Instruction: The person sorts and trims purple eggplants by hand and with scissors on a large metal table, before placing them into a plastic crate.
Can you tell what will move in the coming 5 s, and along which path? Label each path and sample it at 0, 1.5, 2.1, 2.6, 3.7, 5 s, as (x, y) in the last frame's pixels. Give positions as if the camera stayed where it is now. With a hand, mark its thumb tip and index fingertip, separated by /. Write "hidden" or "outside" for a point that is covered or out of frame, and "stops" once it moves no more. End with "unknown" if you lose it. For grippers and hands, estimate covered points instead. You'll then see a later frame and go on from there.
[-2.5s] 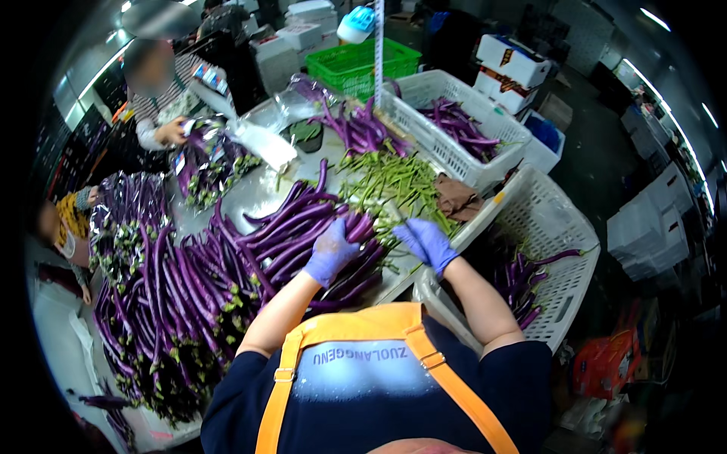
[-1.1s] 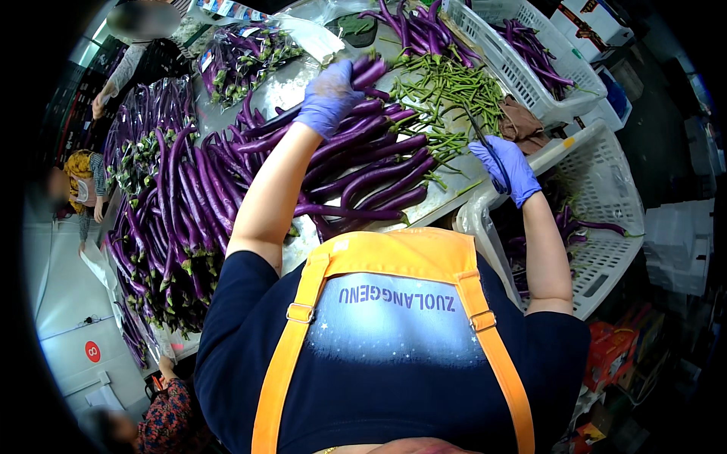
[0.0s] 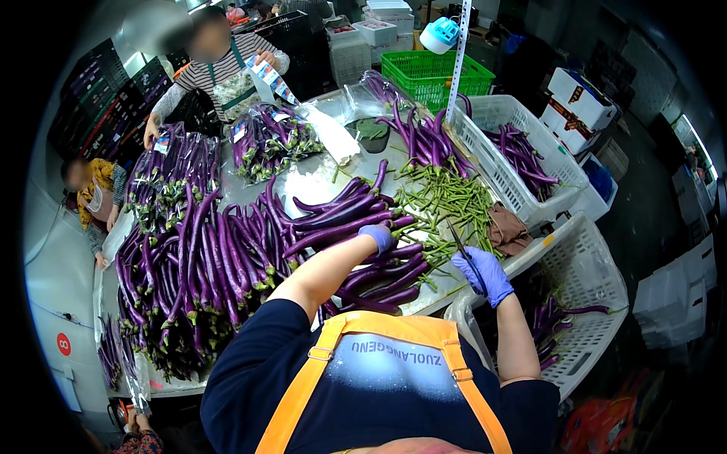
dark-handled scissors: (465, 254) (465, 247) (462, 242) (470, 245) (462, 246) (444, 253)
pair of purple eggplants: (361, 252) (351, 226) (367, 240) (364, 235) (350, 226) (352, 224)
bunch of purple eggplants: (383, 276) (383, 276) (383, 276) (383, 276) (383, 276) (369, 270)
left hand: (395, 242)/(387, 225) (384, 223)/(388, 212) (403, 241)/(406, 230) (405, 241)/(405, 231) (381, 221)/(377, 207) (400, 275)/(412, 246)
right hand: (453, 261)/(460, 261) (455, 262)/(462, 248) (443, 245)/(451, 228) (452, 246)/(459, 239) (442, 243)/(459, 245) (434, 267)/(447, 253)

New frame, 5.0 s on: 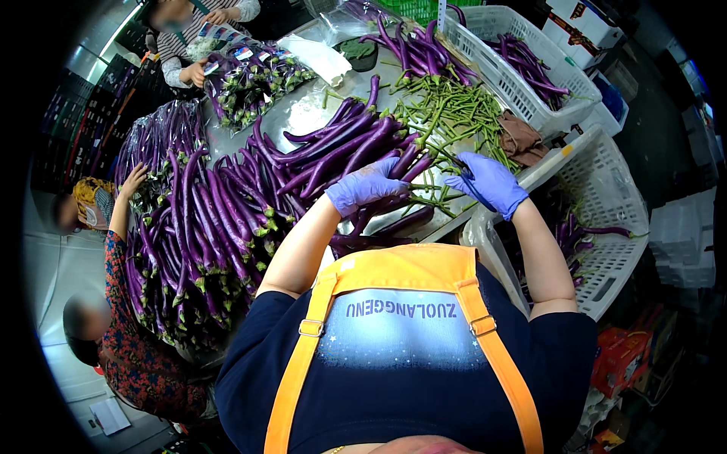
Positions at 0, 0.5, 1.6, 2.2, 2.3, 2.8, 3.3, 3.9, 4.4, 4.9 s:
dark-handled scissors: (457, 165) (452, 159) (487, 159) (475, 161) (470, 161) (456, 167) (429, 165) (442, 166) (463, 143) (460, 150)
bunch of purple eggplants: (375, 191) (375, 187) (343, 114) (334, 146) (334, 146) (334, 146) (334, 146) (334, 146) hidden hidden
small bunch of purple eggplants: (375, 206) (375, 206) (375, 206) (362, 200) (362, 194) (359, 169) (368, 177) (380, 187) (391, 203) (376, 212)
left hand: (410, 192)/(420, 160) (407, 192)/(412, 158) (382, 104)/(368, 90) (395, 204)/(386, 185) (395, 198)/(386, 182) (395, 158)/(372, 137) (396, 168)/(383, 147) (413, 166)/(405, 164) (426, 215)/(425, 190) (346, 240)/(324, 231)
right hand: (447, 180)/(460, 164) (441, 175)/(453, 161) (474, 162)/(487, 160) (463, 170)/(472, 165) (462, 174)/(471, 165) (450, 185)/(463, 166) (415, 172)/(431, 162) (435, 172)/(443, 162) (472, 152)/(473, 137) (398, 211)/(376, 196)

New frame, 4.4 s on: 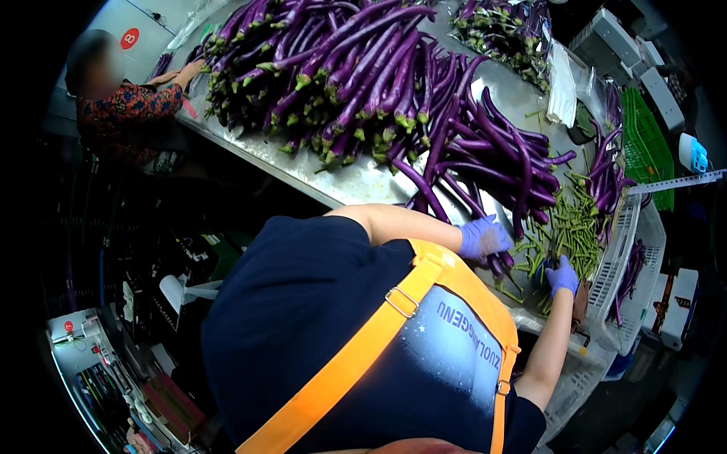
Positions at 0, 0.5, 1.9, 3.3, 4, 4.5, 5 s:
small bunch of purple eggplants: (477, 221) (468, 197) stops
scarred purple eggplant: hidden hidden hidden (483, 142) (443, 137) (449, 153) (610, 183)
pair of long purple eggplants: hidden (422, 190) (419, 184) (391, 167) (383, 172) stops
left hand: (484, 260)/(506, 248) (432, 206)/(426, 178) (428, 190)/(418, 190) (400, 174)/(380, 162) (381, 36)/(386, 51) (399, 49)/(408, 65) (385, 114)/(397, 124)
right hand: (548, 267)/(560, 262) (479, 236)/(481, 208) (428, 214)/(423, 197) (482, 171)/(476, 154) (469, 208)/(482, 177) (451, 224)/(450, 199) (596, 196)/(590, 201)

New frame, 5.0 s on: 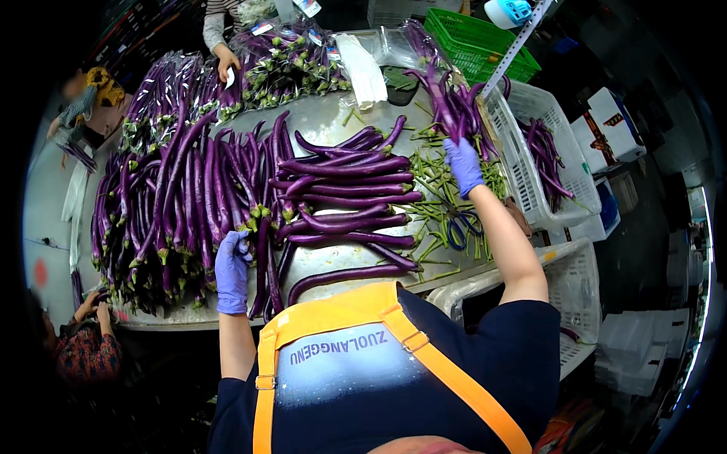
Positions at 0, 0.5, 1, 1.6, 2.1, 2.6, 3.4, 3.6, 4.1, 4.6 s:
scarred purple eggplant: (446, 117) (435, 103) (435, 103) hidden hidden hidden hidden hidden hidden hidden
pair of long purple eggplants: (267, 263) (269, 269) (268, 274) (236, 293) (238, 279) (231, 246) (222, 205) (261, 196) (301, 216) (323, 229)
dark slender eggplant: hidden (286, 260) (288, 266) (267, 276) (273, 246) (318, 243) (332, 168) (339, 128) (358, 160) (331, 189)
left hand: (230, 233)/(244, 232) (285, 274)/(263, 270) (280, 288)/(272, 272) (248, 319)/(243, 295) (260, 294)/(256, 269) (249, 247)/(251, 241) (251, 201)/(242, 194) (289, 204)/(282, 189) (298, 228)/(298, 215) (302, 195)/(298, 172)
right hand: (445, 138)/(446, 145) (418, 138)/(429, 115) (360, 202)/(358, 180) (340, 193)/(339, 176) (287, 221)/(279, 173) (351, 212)/(349, 202) (380, 217)/(375, 207) (344, 221)/(335, 199) (367, 206)/(357, 200) (329, 226)/(314, 222)

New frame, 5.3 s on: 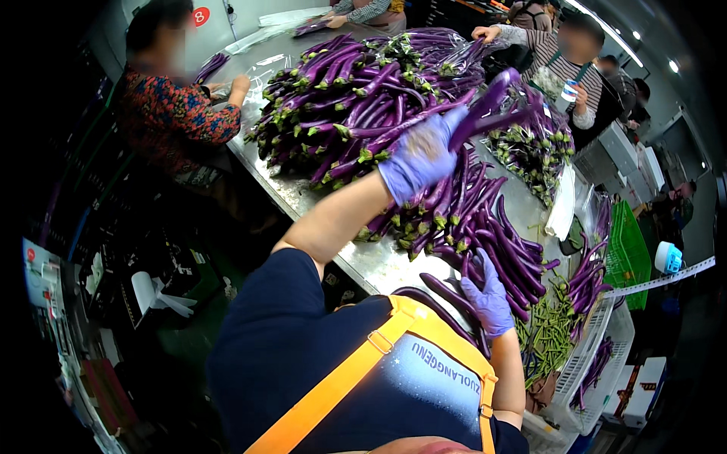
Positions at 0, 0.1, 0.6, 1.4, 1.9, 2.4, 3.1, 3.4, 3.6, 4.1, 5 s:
pair of long purple eggplants: (460, 127) (443, 96) (431, 114) (404, 117) hidden hidden hidden hidden hidden hidden hidden
dark slender eggplant: (483, 104) (466, 75) hidden hidden hidden hidden hidden hidden hidden hidden hidden
thin purple eggplant: hidden hidden hidden (501, 252) (495, 260) (480, 265) (551, 268) (538, 243) (565, 253) (580, 262) (580, 262)
left hand: (453, 148)/(458, 111) (436, 110)/(441, 79) (437, 128)/(423, 98) (462, 306)/(445, 311) (463, 292)/(453, 303) (464, 294)/(457, 305) (466, 291)/(461, 301) (463, 289)/(457, 299) (458, 290)/(455, 298) (459, 293)/(452, 302) (493, 301)/(496, 296)
right hand: (461, 281)/(481, 251) (476, 290)/(493, 265) (505, 319)/(518, 302) (515, 263)/(523, 255) (490, 249)/(489, 244) (463, 252)/(468, 248) (577, 255)/(591, 247) (507, 271)/(508, 270) (543, 281)/(541, 286) (557, 256)/(568, 251) (505, 295)/(493, 268)

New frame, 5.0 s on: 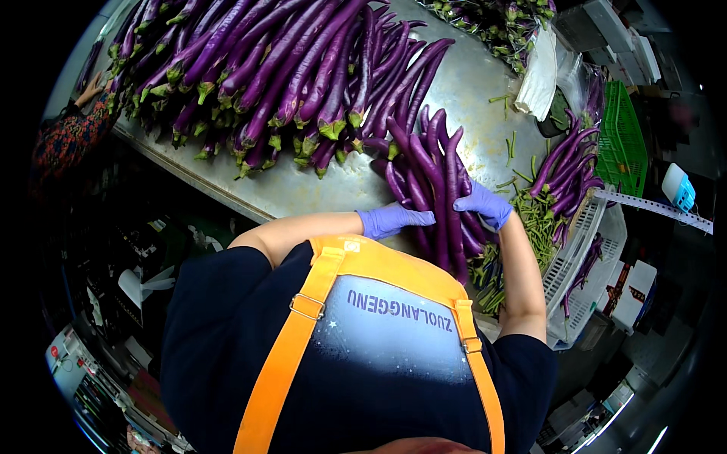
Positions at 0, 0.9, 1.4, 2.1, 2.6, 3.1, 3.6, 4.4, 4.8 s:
large bundle of purple eggplants: (437, 193) (362, 54) outside outside stops
left hand: (437, 220)/(446, 205) outside unknown
right hand: (453, 212)/(441, 164) (468, 21)/(429, 5) outside outside outside (221, 9)/outside (235, 59)/outside (202, 58)/outside (228, 15)/outside

